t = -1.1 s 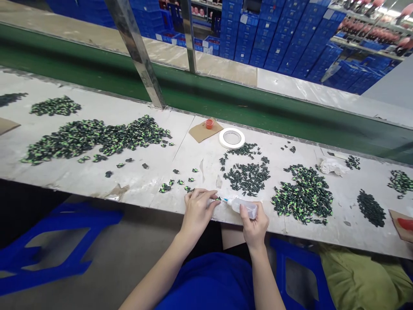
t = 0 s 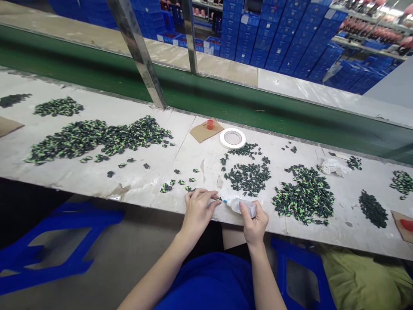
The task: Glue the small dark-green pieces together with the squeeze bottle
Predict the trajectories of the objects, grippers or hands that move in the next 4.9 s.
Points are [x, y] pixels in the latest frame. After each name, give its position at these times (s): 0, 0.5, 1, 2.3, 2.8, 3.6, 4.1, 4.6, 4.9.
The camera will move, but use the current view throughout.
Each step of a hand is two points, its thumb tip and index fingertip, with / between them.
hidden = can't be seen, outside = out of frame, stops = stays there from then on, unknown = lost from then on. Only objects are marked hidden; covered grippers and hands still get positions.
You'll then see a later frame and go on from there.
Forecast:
clear squeeze glue bottle with blue tip: [241, 207] [238, 193] [222, 187] [222, 187] [222, 187] [222, 187] [222, 187] [256, 200] [253, 202]
small dark-green and lime piece: [219, 199] [216, 199] [213, 203] [235, 210] [241, 216] hidden hidden hidden hidden
small dark-green and lime piece: hidden hidden hidden hidden hidden hidden [199, 195] [211, 197] [214, 198]
tiny dark-green piece: hidden hidden [236, 199] [237, 210] [242, 216] hidden hidden hidden hidden
left hand: [217, 199]/[219, 195] [212, 199]/[214, 201] [211, 205]/[212, 204] [234, 214]/[236, 210] [238, 218]/[244, 216] [214, 208]/[216, 203] [199, 202]/[207, 202] [216, 201]/[215, 194] [210, 199]/[215, 196]
right hand: [242, 203]/[248, 217] [228, 195]/[241, 188] [238, 196]/[235, 196] [239, 214]/[236, 213] [243, 219]/[245, 209] [275, 210]/[275, 202] [216, 192]/[221, 183] [255, 201]/[255, 197] [251, 200]/[250, 203]

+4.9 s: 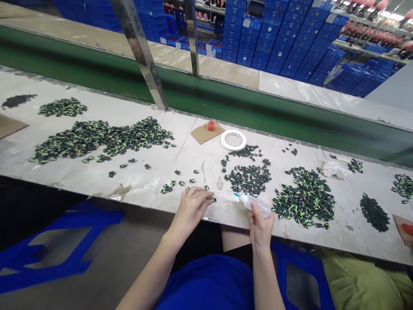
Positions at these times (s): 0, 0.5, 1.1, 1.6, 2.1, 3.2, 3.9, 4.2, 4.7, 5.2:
clear squeeze glue bottle with blue tip: [253, 204] [240, 207] [239, 207] [239, 208] [251, 203] [220, 193] stops
small dark-green and lime piece: [214, 200] [217, 199] [217, 200] [217, 200] [216, 200] [212, 207] [232, 213] [233, 212] [234, 216] [238, 212]
tiny dark-green piece: hidden hidden hidden hidden hidden [244, 196] [247, 202] [239, 214] [236, 216] [240, 213]
left hand: [210, 201]/[215, 197] [213, 201]/[217, 195] [214, 201]/[215, 198] [213, 201]/[214, 198] [213, 202]/[215, 197] [208, 211]/[213, 208] [229, 214]/[234, 213] [230, 211]/[236, 210] [232, 216]/[239, 217] [234, 215]/[238, 212]
right hand: [251, 201]/[250, 205] [242, 205]/[237, 207] [240, 204]/[236, 206] [241, 204]/[236, 208] [254, 204]/[251, 199] [244, 192]/[242, 196] [250, 203]/[244, 206] [243, 213]/[238, 220] [235, 216]/[238, 219] [241, 217]/[237, 215]

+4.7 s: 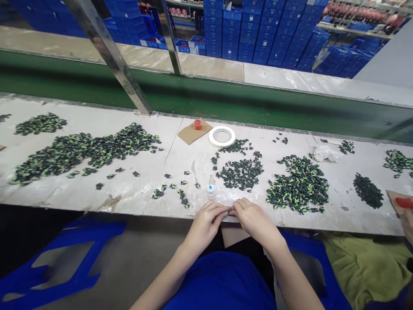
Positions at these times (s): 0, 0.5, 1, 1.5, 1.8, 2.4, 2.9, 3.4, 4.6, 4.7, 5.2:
clear squeeze glue bottle with blue tip: [211, 190] [211, 190] [211, 190] [211, 190] [211, 190] [211, 190] [211, 190] [217, 193] [234, 200] stops
small dark-green and lime piece: [197, 185] [197, 185] [197, 185] [197, 185] [197, 185] [197, 185] [197, 185] [200, 187] [212, 197] stops
left hand: [227, 211]/[234, 211] [228, 210]/[232, 206] [231, 212]/[237, 209] [228, 211]/[238, 214] [228, 211]/[236, 212] [232, 212]/[237, 211] [190, 192]/[192, 189] [199, 188]/[203, 187] [209, 199]/[210, 194] stops
right hand: [231, 211]/[235, 214] [235, 211]/[230, 210] [237, 215]/[231, 212] [234, 216]/[233, 217] [234, 213]/[232, 215] [236, 215]/[232, 215] [260, 198]/[270, 185] [211, 198]/[216, 190] [233, 197]/[234, 205] stops

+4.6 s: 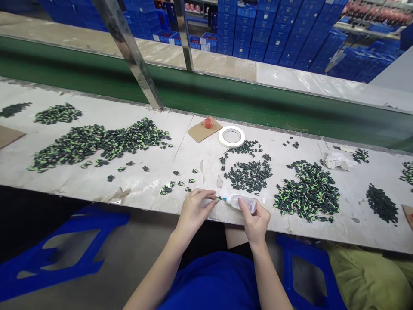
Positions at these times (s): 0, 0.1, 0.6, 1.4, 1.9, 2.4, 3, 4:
clear squeeze glue bottle with blue tip: [243, 203] [243, 203] [242, 204] [248, 191] [218, 182] stops
small dark-green and lime piece: [219, 198] [219, 198] [219, 198] [219, 199] [210, 204] [233, 205] [237, 205] [241, 213]
tiny dark-green piece: hidden hidden hidden hidden hidden [257, 193] [236, 203] [241, 212]
left hand: [216, 200]/[217, 195] [216, 200]/[217, 194] [216, 200]/[217, 195] [217, 200]/[219, 195] [204, 204]/[206, 203] [230, 206]/[231, 203] [231, 206]/[236, 202] [236, 214]/[241, 212]
right hand: [241, 200]/[241, 208] [241, 199]/[241, 209] [240, 200]/[240, 209] [244, 198]/[252, 193] [228, 189]/[237, 178] [259, 191]/[255, 195] [240, 204]/[235, 203] [244, 216]/[240, 215]

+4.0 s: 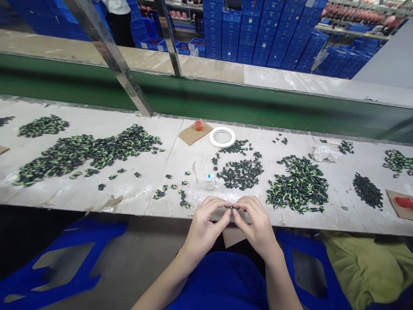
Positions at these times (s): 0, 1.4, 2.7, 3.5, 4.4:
clear squeeze glue bottle with blue tip: [210, 180] [210, 180] [210, 180] [245, 198] [236, 201]
small dark-green and lime piece: [185, 183] [185, 183] hidden [214, 197] [215, 197]
left hand: [228, 210]/[233, 207] [229, 212]/[232, 202] [186, 179]/[193, 182] [211, 200]/[213, 196] [211, 198]/[213, 198]
right hand: [235, 211]/[232, 211] [239, 213]/[239, 199] [208, 192]/[220, 176] [247, 196]/[245, 205] [238, 196]/[239, 209]

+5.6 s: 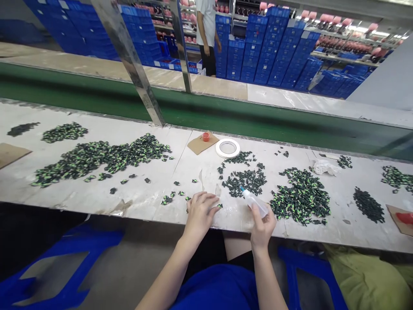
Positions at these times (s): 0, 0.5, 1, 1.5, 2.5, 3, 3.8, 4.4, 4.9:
clear squeeze glue bottle with blue tip: [254, 202] [223, 200] [222, 197] [222, 197] [222, 197] [222, 197] [222, 197] [223, 200] [248, 201]
small dark-green and lime piece: [220, 206] [189, 197] [202, 203] [230, 208] [235, 211] [238, 215] [244, 217] hidden hidden
small dark-green and lime piece: [194, 181] [194, 181] [194, 181] [194, 181] [194, 181] [194, 181] [194, 181] [200, 178] [218, 203]
tiny dark-green piece: hidden hidden [245, 197] [244, 198] [235, 211] [239, 215] [245, 217] hidden hidden
left hand: [216, 207]/[221, 203] [185, 198]/[188, 198] [199, 205]/[200, 206] [225, 210]/[231, 207] [231, 213]/[237, 211] [235, 217]/[239, 211] [237, 220]/[238, 208] [196, 181]/[203, 181] [219, 201]/[219, 203]
right hand: [253, 204]/[253, 204] [213, 207]/[227, 187] [247, 195]/[243, 197] [248, 204]/[240, 198] [238, 216]/[232, 213] [240, 220]/[236, 220] [249, 221]/[244, 217] [216, 207]/[224, 191] [243, 206]/[247, 205]

